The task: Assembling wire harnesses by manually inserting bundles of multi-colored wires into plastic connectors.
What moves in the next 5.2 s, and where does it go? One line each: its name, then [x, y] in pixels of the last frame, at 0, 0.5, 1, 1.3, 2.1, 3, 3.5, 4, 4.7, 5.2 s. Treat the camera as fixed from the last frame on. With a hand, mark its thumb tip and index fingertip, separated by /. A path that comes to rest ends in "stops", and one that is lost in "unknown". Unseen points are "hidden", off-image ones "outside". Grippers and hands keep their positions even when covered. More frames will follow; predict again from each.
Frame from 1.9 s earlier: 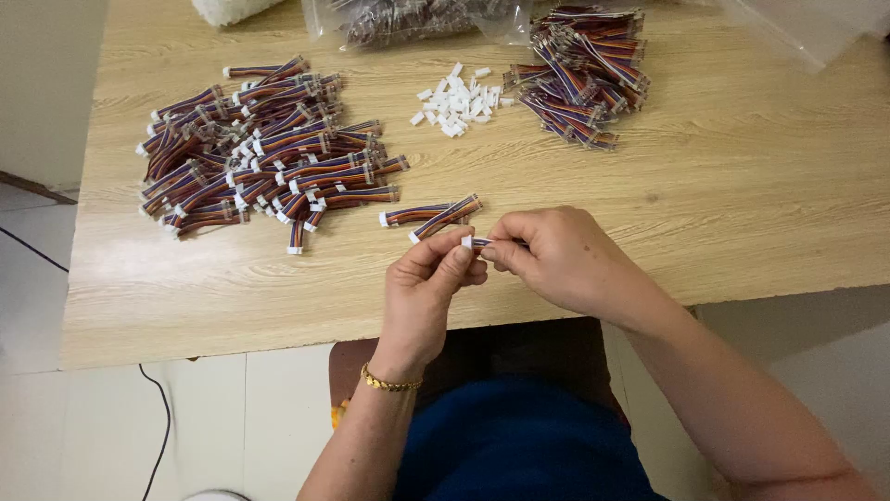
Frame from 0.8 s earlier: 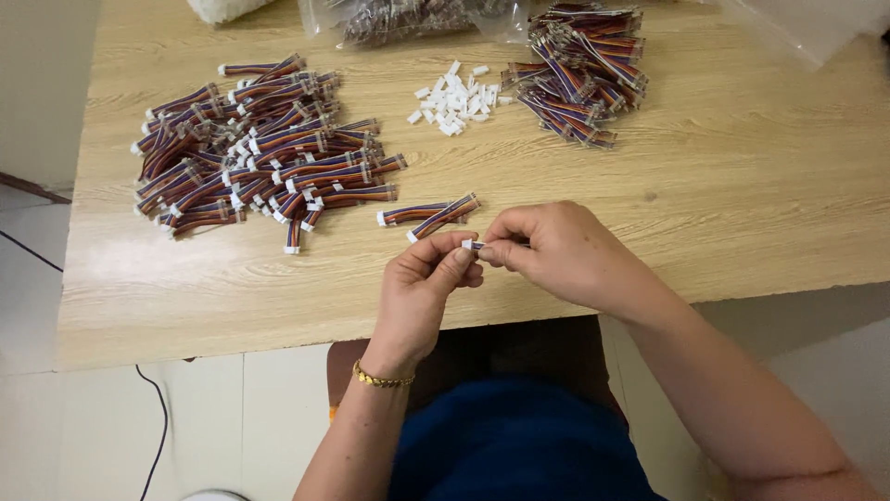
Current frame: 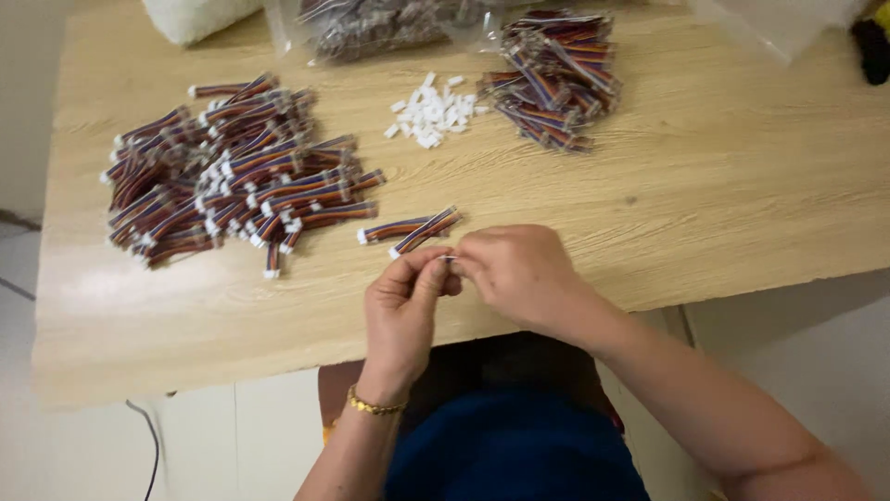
multicolored wire harness with white connector: [456, 259] [424, 231] [428, 228] [427, 230] hidden [429, 228] stops
multicolored wire bundle: hidden hidden hidden hidden [507, 203] [510, 287] [510, 283] [514, 271] [492, 279] [488, 284]
left hand: [441, 261]/[447, 248] [394, 232]/[383, 215] [414, 234]/[413, 212] [419, 246]/[422, 225] [497, 244]/[479, 213] [509, 286]/[519, 283] [504, 282]/[516, 287] [490, 283]/[499, 292] [482, 285]/[481, 291] [479, 284]/[479, 290]
right hand: [458, 260]/[470, 272] [562, 134]/[565, 116] [556, 131]/[563, 131] [543, 141]/[563, 134] [533, 198]/[525, 182] [523, 257]/[518, 260] [522, 254]/[518, 261] [541, 240]/[536, 240] [499, 272]/[508, 273] [493, 283]/[495, 282]

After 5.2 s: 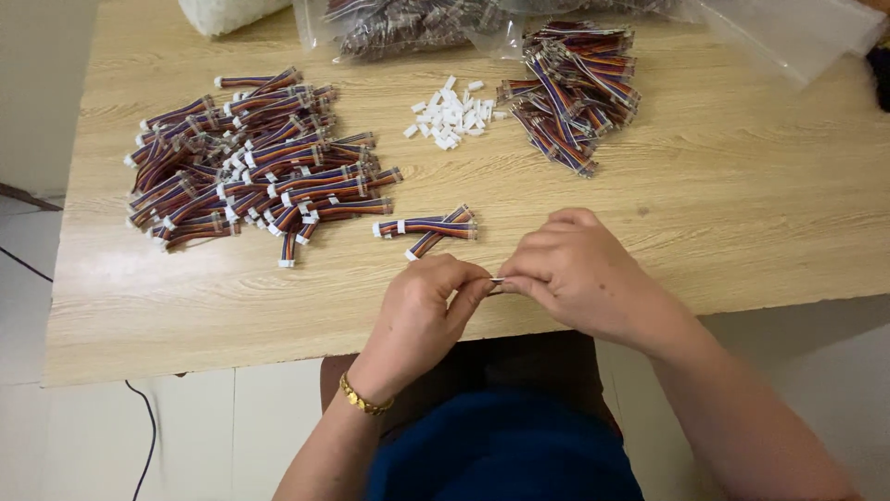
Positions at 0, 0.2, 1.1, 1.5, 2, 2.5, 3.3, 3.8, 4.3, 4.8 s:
multicolored wire bundle: [496, 284] [496, 280] [496, 265] [498, 216] [507, 197] [507, 261] [501, 298] stops
white plastic connector: [410, 131] [410, 131] [410, 131] [413, 133] [436, 181] [467, 244] [466, 288] stops
left hand: [489, 283]/[487, 289] [483, 278]/[488, 281] [486, 254]/[489, 263] [415, 144]/[409, 126] [419, 141]/[412, 136] [457, 237]/[470, 228] [455, 274]/[473, 268] stops
right hand: [502, 283]/[504, 283] [500, 275]/[513, 283] [496, 268]/[495, 278] [490, 214]/[492, 224] [499, 197]/[498, 204] [496, 260]/[500, 272] [491, 298]/[500, 313] stops

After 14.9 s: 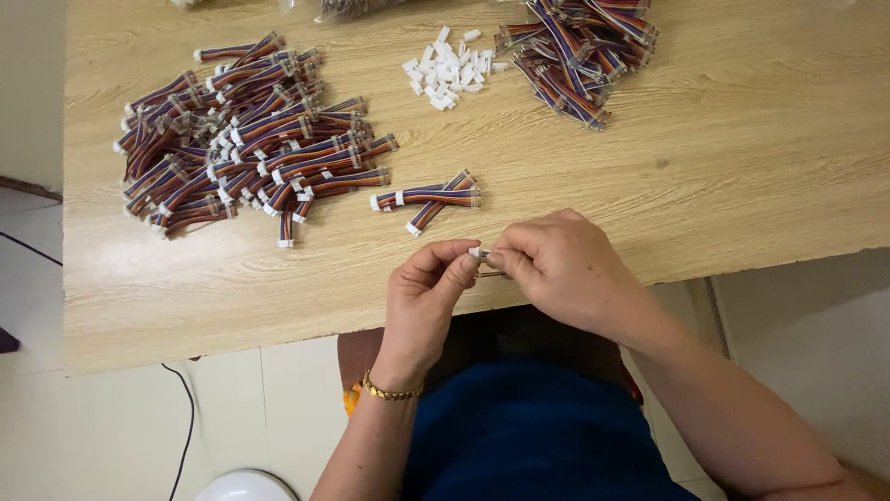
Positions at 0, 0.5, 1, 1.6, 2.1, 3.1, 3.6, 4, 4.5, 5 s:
multicolored wire bundle: [498, 257] [496, 258] [499, 256] [512, 264] [516, 257] [541, 249] [533, 248] [525, 253] [524, 253] [497, 264]
white plastic connector: [474, 253] [473, 254] [470, 248] [479, 254] [481, 252] [496, 245] [496, 244] [486, 243] [485, 243] [478, 259]
left hand: [473, 256]/[474, 243] [474, 257]/[475, 243] [471, 252]/[471, 232] [479, 259]/[485, 244] [486, 259]/[486, 240] [487, 237]/[497, 226] [500, 253]/[496, 234] [487, 246]/[490, 229] [487, 246]/[487, 229] [480, 261]/[487, 249]
right hand: [497, 252]/[510, 265] [492, 257]/[505, 268] [487, 259]/[507, 268] [498, 271]/[522, 279] [503, 267]/[520, 273] [534, 266]/[547, 256] [527, 251]/[548, 256] [517, 256]/[537, 261] [515, 258]/[514, 247] [492, 266]/[500, 273]

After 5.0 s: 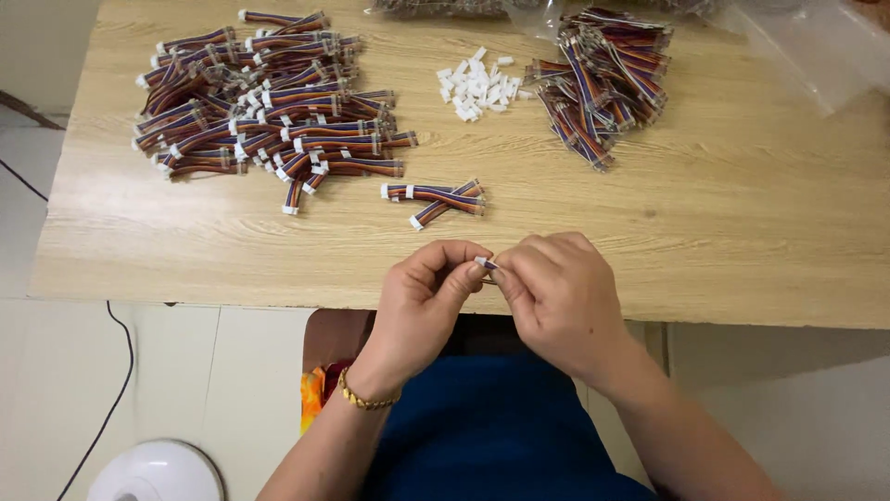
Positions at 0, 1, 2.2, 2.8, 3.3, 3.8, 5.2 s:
multicolored wire bundle: [496, 269] [515, 213] [502, 229] [502, 228] [487, 233] [493, 240] [499, 243]
white plastic connector: [480, 262] [476, 191] [466, 216] [473, 214] [462, 224] [464, 239] [468, 241]
left hand: [482, 263]/[490, 254] [436, 194]/[462, 189] [488, 230]/[491, 227] [463, 222]/[467, 213] [460, 223]/[466, 215] [458, 241]/[464, 231] [463, 242]/[470, 234]
right hand: [493, 269]/[498, 278] [525, 217]/[522, 235] [498, 233]/[497, 239] [492, 238]/[495, 242] [483, 266]/[479, 262] [498, 252]/[499, 258] [502, 251]/[514, 266]

